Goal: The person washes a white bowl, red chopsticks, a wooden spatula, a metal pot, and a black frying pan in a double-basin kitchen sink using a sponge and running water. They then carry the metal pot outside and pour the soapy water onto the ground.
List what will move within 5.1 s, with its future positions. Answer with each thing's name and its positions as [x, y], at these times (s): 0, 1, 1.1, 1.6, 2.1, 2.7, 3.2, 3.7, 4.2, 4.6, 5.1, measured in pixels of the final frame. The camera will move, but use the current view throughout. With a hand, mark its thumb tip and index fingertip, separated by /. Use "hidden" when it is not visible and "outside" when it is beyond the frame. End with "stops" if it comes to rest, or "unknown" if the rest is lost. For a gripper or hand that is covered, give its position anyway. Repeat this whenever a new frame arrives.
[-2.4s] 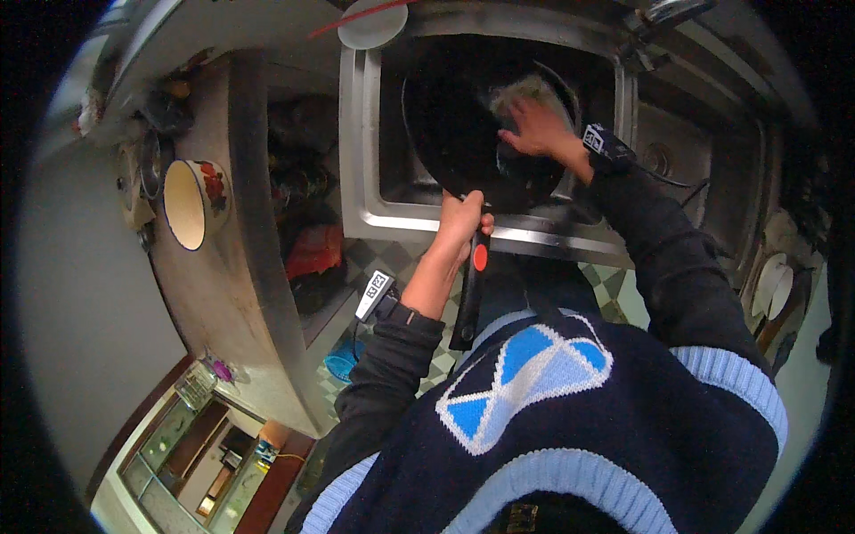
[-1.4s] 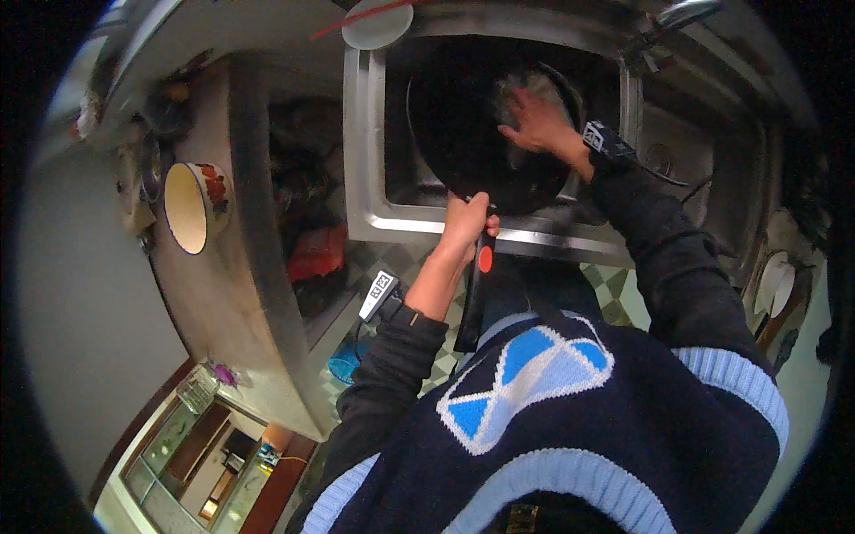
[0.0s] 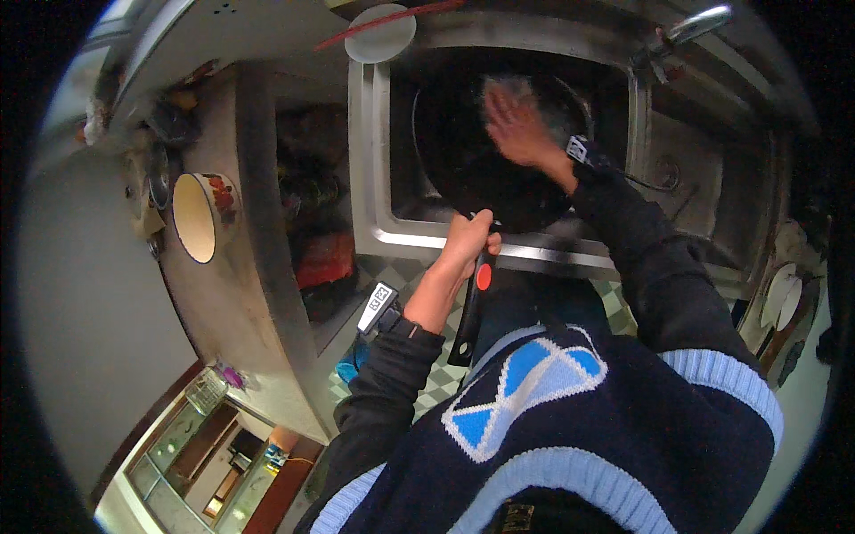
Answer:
pale dishcloth: [508, 101] [507, 176] [544, 149] [460, 162] [536, 135] [544, 112] [537, 136] [531, 112] [542, 126] [531, 105] [519, 111]
left hand: [492, 215]/[486, 223] [489, 214]/[486, 218] [491, 215]/[487, 220] [488, 213]/[485, 221] [489, 206]/[484, 216] [488, 211]/[484, 208] stops
right hand: [491, 132]/[488, 101] [503, 205]/[488, 176] [521, 183]/[508, 154] [459, 195]/[441, 167] [513, 154]/[517, 125] [530, 155]/[526, 121] [522, 154]/[518, 126] [531, 148]/[522, 118] [522, 144]/[521, 118] [525, 141]/[520, 115] [488, 132]/[490, 109]

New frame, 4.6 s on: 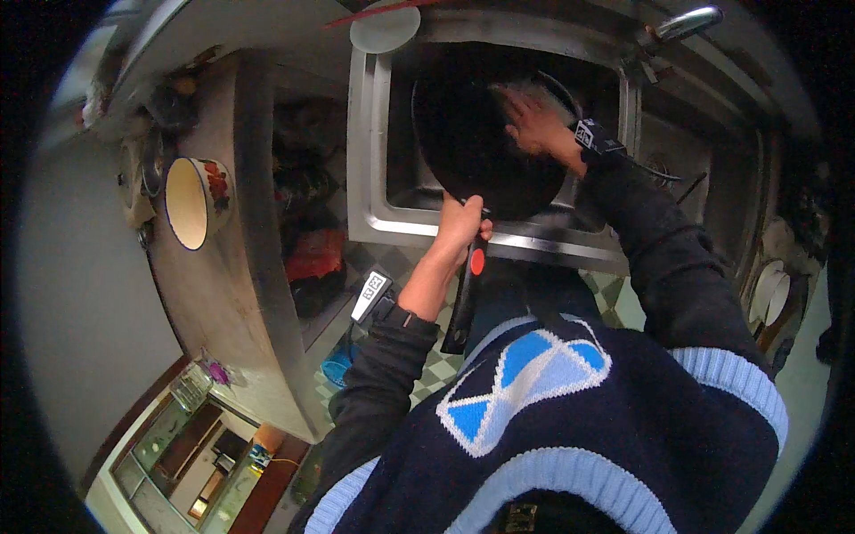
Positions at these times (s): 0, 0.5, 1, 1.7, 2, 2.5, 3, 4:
black frying pan: [497, 133] [496, 135] [495, 135] [498, 133] [450, 126] [439, 113] [449, 111] [466, 101]
pale dishcloth: [526, 103] [515, 108] [471, 103] [476, 169] [501, 132] [504, 120] [517, 136] [494, 70]
left hand: [481, 199]/[475, 196] [481, 201]/[475, 201] [481, 204]/[478, 211] [481, 203]/[473, 204] [445, 202]/[410, 173] [435, 197]/[396, 162] [443, 189]/[403, 157] [446, 176]/[406, 139]
right hand: [519, 138]/[515, 112] [483, 128]/[485, 106] [461, 137]/[455, 109] [480, 205]/[465, 178] [498, 160]/[493, 135] [489, 139]/[486, 122] [509, 130]/[513, 124] [504, 44]/[496, 45]

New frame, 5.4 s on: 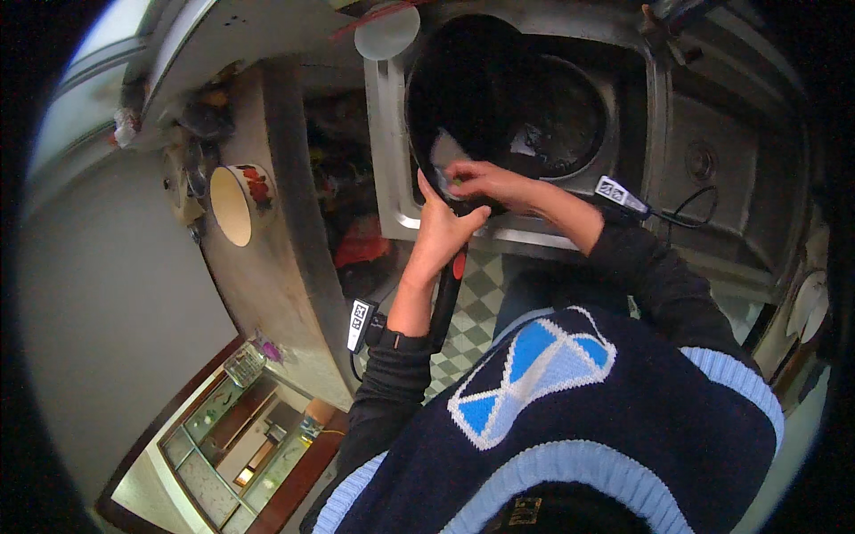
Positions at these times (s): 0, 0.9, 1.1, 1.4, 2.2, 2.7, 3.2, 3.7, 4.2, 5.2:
black frying pan: [473, 112] [472, 115] [477, 132] [484, 150] [473, 207] [473, 255] [460, 267] [456, 296] [444, 336] [408, 363]
pale dishcloth: [449, 160] [560, 110] [513, 107] [446, 125] [561, 147] [428, 152] [523, 188] [480, 220] [496, 171] [408, 69]
left hand: [481, 207]/[418, 166] [460, 213]/[412, 176] [463, 223]/[416, 184] [463, 234]/[416, 199] [457, 264]/[409, 223] [484, 288]/[413, 238] [461, 292]/[411, 256] [449, 307]/[405, 274] [447, 322]/[399, 293] [415, 340]/[388, 315]
right hand: [449, 191]/[439, 183] [555, 108]/[561, 102] [511, 92]/[514, 86] [431, 158]/[426, 146] [552, 159]/[557, 147] [431, 161]/[420, 151] [513, 225]/[513, 216] [448, 229]/[446, 217] [497, 192]/[481, 167] [536, 205]/[541, 187]

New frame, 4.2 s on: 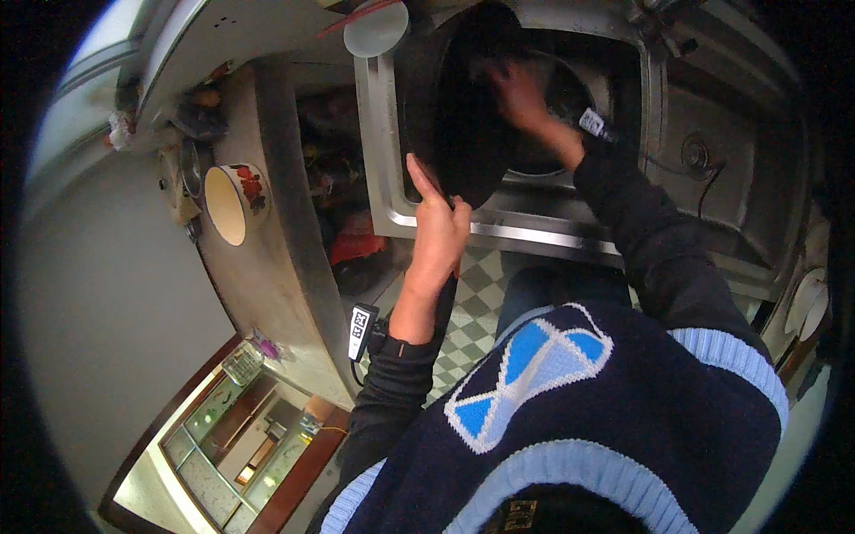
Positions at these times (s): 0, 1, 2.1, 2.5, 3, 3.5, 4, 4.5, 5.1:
black frying pan: [465, 107] [404, 127] [619, 46] outside outside outside stops
pale dishcloth: [500, 72] [404, 44] [404, 44] [404, 44] [404, 44] [404, 44] [404, 44] [404, 44] outside
left hand: [457, 199]/[402, 158] [418, 231]/[386, 204] [610, 49]/[608, 50] outside outside outside outside outside outside
right hand: [502, 94]/[484, 67] [542, 114]/[545, 98] [681, 5]/[677, 1] unknown

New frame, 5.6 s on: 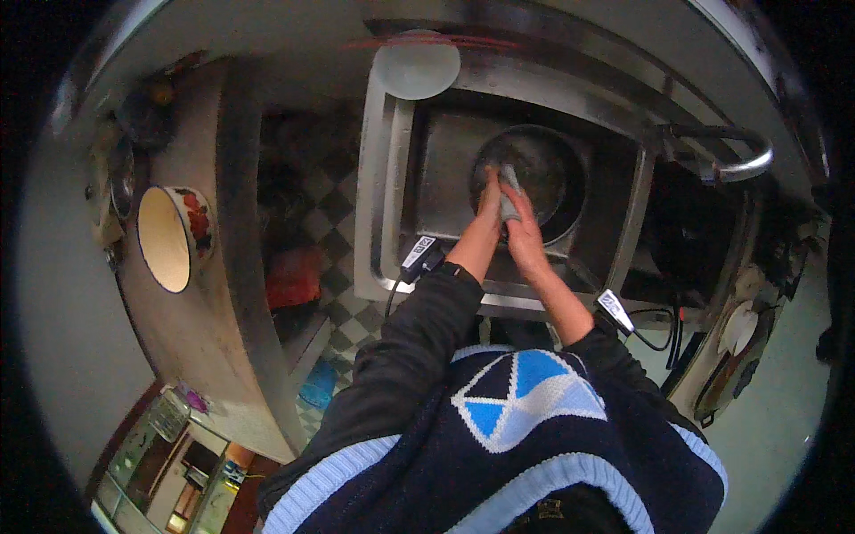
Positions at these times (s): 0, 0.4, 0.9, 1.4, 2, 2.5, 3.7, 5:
pale dishcloth: [509, 192] [517, 185] [499, 225] [522, 211] [510, 225] [497, 243] [483, 255] [492, 238]
round metal pot: [528, 184] [528, 184] [513, 215] [506, 231] [494, 247] [488, 260] [485, 263] [490, 270]
left hand: [488, 165]/[504, 178] [477, 193]/[469, 184] [463, 225]/[452, 191] [454, 234]/[447, 202] [446, 245]/[438, 213] [443, 258]/[434, 226] [442, 256]/[437, 228] [452, 255]/[441, 221]
right hand: [512, 222]/[504, 188] [507, 201]/[514, 173] [491, 250]/[480, 231] [542, 198]/[533, 185] [511, 230]/[514, 219] [487, 262]/[492, 245] [478, 267]/[479, 255] [489, 251]/[479, 242]

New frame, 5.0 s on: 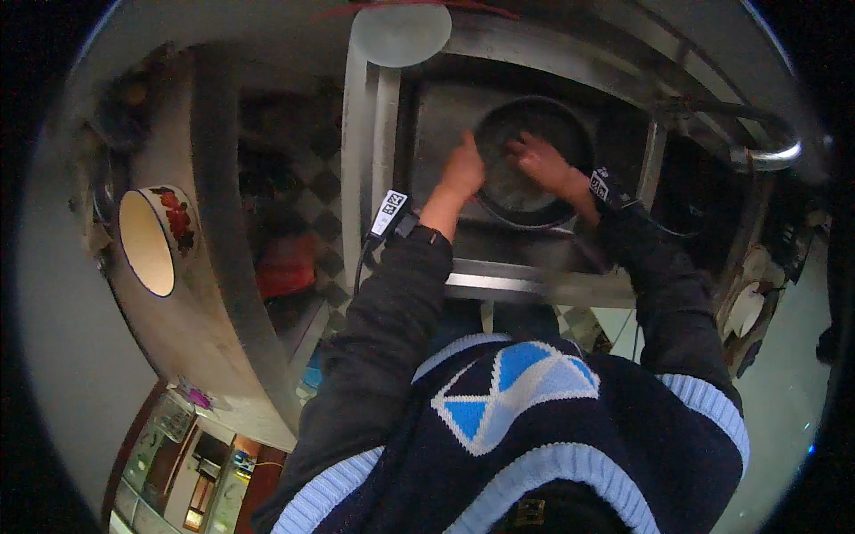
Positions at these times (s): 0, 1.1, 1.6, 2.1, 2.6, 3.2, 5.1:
pale dishcloth: [518, 150] [513, 125] [532, 143] [499, 112] [510, 137] [561, 117] hidden
round metal pot: [533, 163] [556, 142] [552, 147] [552, 147] [552, 147] [514, 179] [590, 285]
left hand: [478, 166]/[463, 132] [483, 121]/[489, 147] [496, 119]/[484, 116] [497, 101]/[514, 105] [509, 106]/[495, 95] [464, 148]/[430, 139] [422, 235]/[420, 262]
right hand: [517, 163]/[505, 155] [504, 113]/[503, 110] [539, 149]/[537, 124] [507, 98]/[500, 92] [532, 127]/[503, 127] [584, 108]/[563, 114] [676, 376]/[675, 360]

